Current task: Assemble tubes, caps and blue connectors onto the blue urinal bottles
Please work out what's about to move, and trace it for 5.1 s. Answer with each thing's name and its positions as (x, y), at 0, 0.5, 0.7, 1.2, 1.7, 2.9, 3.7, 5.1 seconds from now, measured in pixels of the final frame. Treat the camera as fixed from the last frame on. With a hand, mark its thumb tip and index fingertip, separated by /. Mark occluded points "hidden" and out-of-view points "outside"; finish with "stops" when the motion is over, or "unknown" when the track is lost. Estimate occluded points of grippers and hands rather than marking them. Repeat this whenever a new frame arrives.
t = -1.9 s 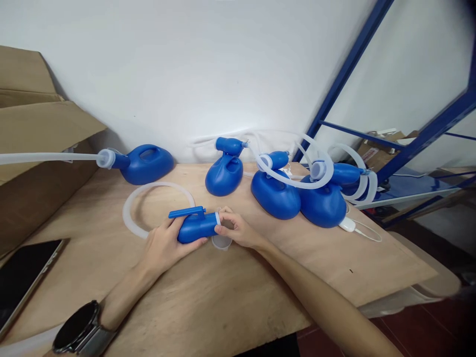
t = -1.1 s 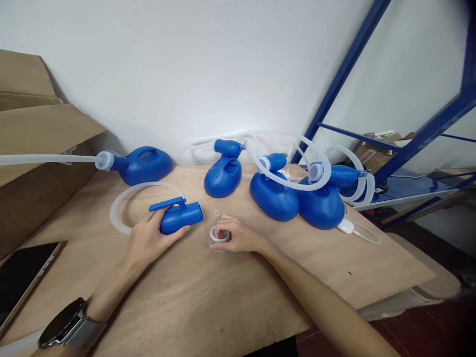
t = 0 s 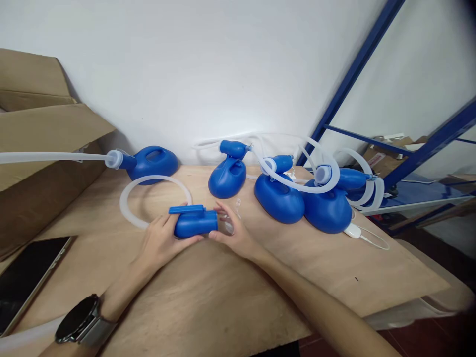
blue connector with handle: (196, 223) (215, 210) (211, 215) (203, 223) (200, 227) (215, 213) (207, 226) (216, 207)
long translucent tube with cap: (143, 179) (174, 170) (172, 167) (178, 155) (173, 155) (174, 167) (164, 187) (156, 249)
left hand: (199, 232)/(186, 209) (186, 218)/(187, 219) (184, 211)/(182, 228) (187, 218)/(180, 236) (187, 213)/(183, 226) (185, 219)/(180, 206) (190, 227)/(179, 237) (140, 155)/(111, 158)
right hand: (209, 231)/(214, 206) (222, 211)/(225, 204) (212, 224)/(221, 207) (208, 237)/(208, 221) (208, 238)/(199, 231) (220, 217)/(223, 205) (211, 234)/(219, 217) (224, 217)/(222, 199)

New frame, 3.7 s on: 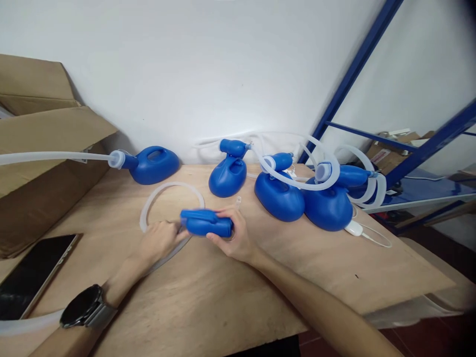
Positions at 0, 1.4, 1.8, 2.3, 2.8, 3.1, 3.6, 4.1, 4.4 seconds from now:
blue connector with handle: (207, 224) (217, 205) (212, 208) (211, 203) (210, 198) stops
blue urinal bottle: (154, 166) (154, 164) (135, 112) (181, 168) (236, 235) (217, 251) (215, 247) (215, 248) (218, 245)
long translucent tube with cap: (164, 185) (156, 245) (156, 245) (101, 235) (33, 223) (36, 222) (34, 203) (36, 202) (45, 201)
white plastic neck ring: (119, 160) (124, 155) (103, 88) (126, 142) (155, 208) (161, 211) (164, 216) (168, 210) (167, 214)
left hand: (191, 225)/(180, 235) (142, 155)/(114, 158) (127, 96)/(83, 82) unknown
right hand: (210, 232)/(218, 215) (224, 215)/(222, 198) (221, 220)/(214, 205) unknown

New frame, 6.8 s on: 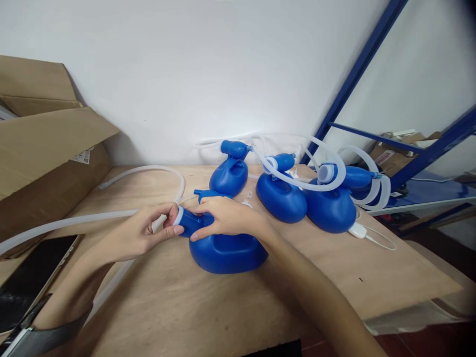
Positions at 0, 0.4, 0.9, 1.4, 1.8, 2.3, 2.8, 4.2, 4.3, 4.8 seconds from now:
white ring with translucent flip cap: (247, 203) (247, 203) (247, 203) (247, 203) (247, 203) (247, 203) (247, 203) (242, 208) (244, 208) (232, 203)
blue urinal bottle: (226, 246) (227, 247) (226, 248) (227, 249) (225, 256) (229, 249) (223, 247) (167, 168) (149, 163) (143, 186)
white plastic neck ring: (178, 219) (169, 210) (162, 203) (157, 202) (167, 224) (169, 224) (166, 224) (64, 173) (69, 164) (94, 178)
left hand: (185, 225)/(168, 230) (174, 215)/(160, 223) (168, 205)/(160, 212) (167, 203)/(151, 195) (181, 212)/(179, 210) (187, 219)/(179, 207) (187, 221)/(183, 211) (93, 162)/(79, 151) (95, 156)/(75, 148) (115, 171)/(99, 169)
right hand: (189, 240)/(190, 227) (191, 245)/(183, 226) (183, 242)/(179, 218) (180, 238)/(185, 214) (176, 242)/(180, 223) (207, 263)/(183, 218) (207, 259)/(180, 222) (244, 217)/(243, 206) (244, 216)/(244, 205) (224, 211)/(225, 197)

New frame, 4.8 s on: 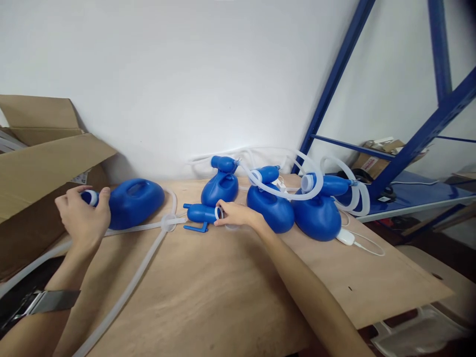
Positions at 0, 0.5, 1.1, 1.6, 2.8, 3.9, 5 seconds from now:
blue connector with handle: (202, 213) (197, 213) (201, 195) (200, 198) (225, 225) (245, 248) (245, 248)
white ring with translucent flip cap: (222, 215) (220, 211) (223, 199) (223, 196) (240, 202) (259, 223) (259, 223)
blue urinal bottle: (134, 203) (135, 200) (135, 200) (135, 200) (135, 200) hidden (212, 239)
long translucent tube with cap: (126, 230) (126, 230) (126, 230) (126, 230) (126, 230) (126, 230) (54, 223)
white plastic neck ring: (89, 198) (93, 207) (93, 207) (93, 207) (93, 207) hidden (165, 218)
left hand: (110, 191)/(95, 189) (197, 224)/(198, 198) (207, 208)/(211, 179) (213, 214)/(219, 181) (177, 187)/(165, 166) unknown
right hand: (215, 224)/(216, 209) (213, 218)/(213, 203) (216, 195)/(207, 173) (238, 177)/(210, 162) (224, 213)/(218, 186) (238, 220)/(231, 168) (203, 229)/(193, 215)

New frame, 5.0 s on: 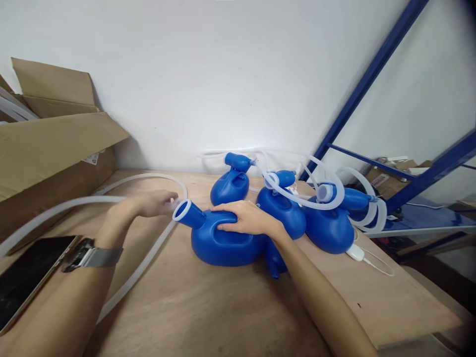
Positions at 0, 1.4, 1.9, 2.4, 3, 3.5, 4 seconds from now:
long translucent tube with cap: (71, 203) (60, 214) (65, 210) (91, 192) (86, 191) (72, 188) (80, 182)
white plastic neck ring: (181, 210) (190, 203) (190, 201) (195, 200) (199, 198) (194, 198) (192, 196)
left hand: (179, 211)/(177, 209) (198, 214)/(195, 200) (202, 221)/(197, 198) (180, 160)/(214, 171) (169, 165)/(213, 162) (185, 171)/(212, 187) (202, 207)/(186, 196)
right hand: (217, 226)/(207, 210) (218, 220)/(210, 206) (217, 222)/(211, 205) stops

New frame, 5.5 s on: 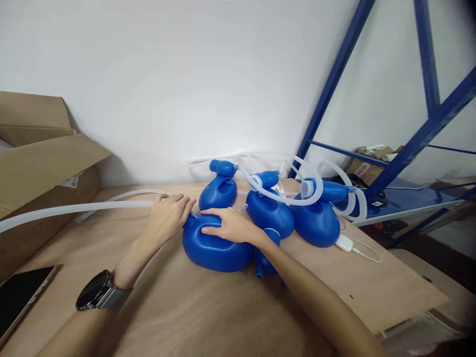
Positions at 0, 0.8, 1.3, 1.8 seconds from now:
long translucent tube with cap: (78, 207) (71, 214) (81, 223) (61, 211)
left hand: (193, 200)/(190, 209) (197, 206)/(194, 210) (192, 203)/(187, 199) (192, 203)/(189, 206)
right hand: (201, 228)/(197, 212) (204, 228)/(195, 219) (203, 228)/(193, 217) (228, 198)/(220, 196)

